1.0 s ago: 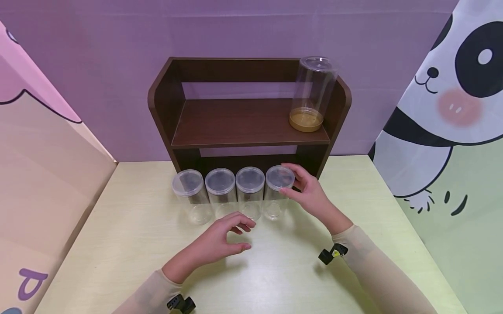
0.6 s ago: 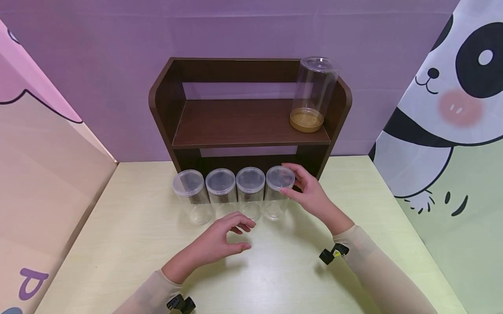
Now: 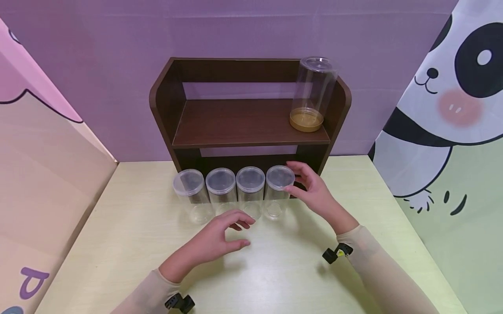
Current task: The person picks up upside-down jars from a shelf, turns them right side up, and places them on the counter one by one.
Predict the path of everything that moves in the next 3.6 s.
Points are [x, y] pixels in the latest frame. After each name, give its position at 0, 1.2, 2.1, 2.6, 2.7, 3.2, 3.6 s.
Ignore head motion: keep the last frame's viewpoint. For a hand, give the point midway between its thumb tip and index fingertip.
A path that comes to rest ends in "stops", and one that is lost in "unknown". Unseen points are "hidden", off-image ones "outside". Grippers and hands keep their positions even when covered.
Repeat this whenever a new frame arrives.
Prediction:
left hand: [245, 231] [166, 149] [163, 129] stops
right hand: [279, 176] [288, 174] [296, 180] [298, 174] [299, 169] [302, 128] [297, 111]

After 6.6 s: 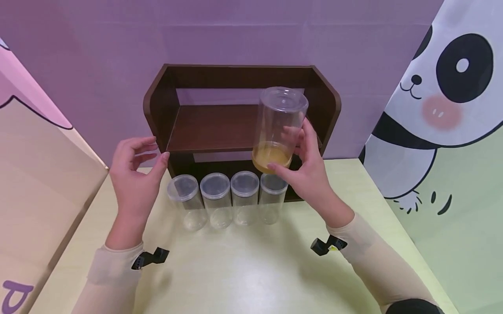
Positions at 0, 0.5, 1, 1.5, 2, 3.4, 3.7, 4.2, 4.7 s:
clear plastic jar with tan lid: [278, 132] [263, 170] [246, 197] [240, 209] [242, 210] [247, 206] [245, 203] [244, 202] [249, 205]
left hand: [157, 147] [196, 164] [227, 176] [240, 188] [244, 196] [212, 202] [209, 205] [209, 205] [219, 214]
right hand: [275, 142] [262, 177] [246, 203] [240, 212] [237, 219] [263, 204] [263, 199] [267, 194] [269, 189]

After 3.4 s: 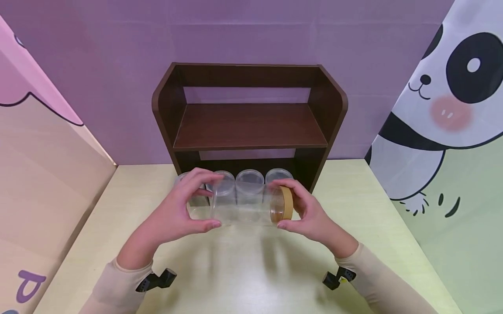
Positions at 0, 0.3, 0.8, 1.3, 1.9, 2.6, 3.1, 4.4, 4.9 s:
clear plastic jar with tan lid: [251, 204] [250, 201] [248, 200] [253, 202] [258, 216] [263, 220] [275, 215] [310, 188] [309, 193]
left hand: [217, 199] [214, 202] [214, 202] [223, 211] [244, 230] [255, 230] [251, 226] stops
right hand: [267, 202] [268, 197] [271, 192] [274, 188] [264, 192] [262, 197] [275, 193] [312, 168] [309, 175]

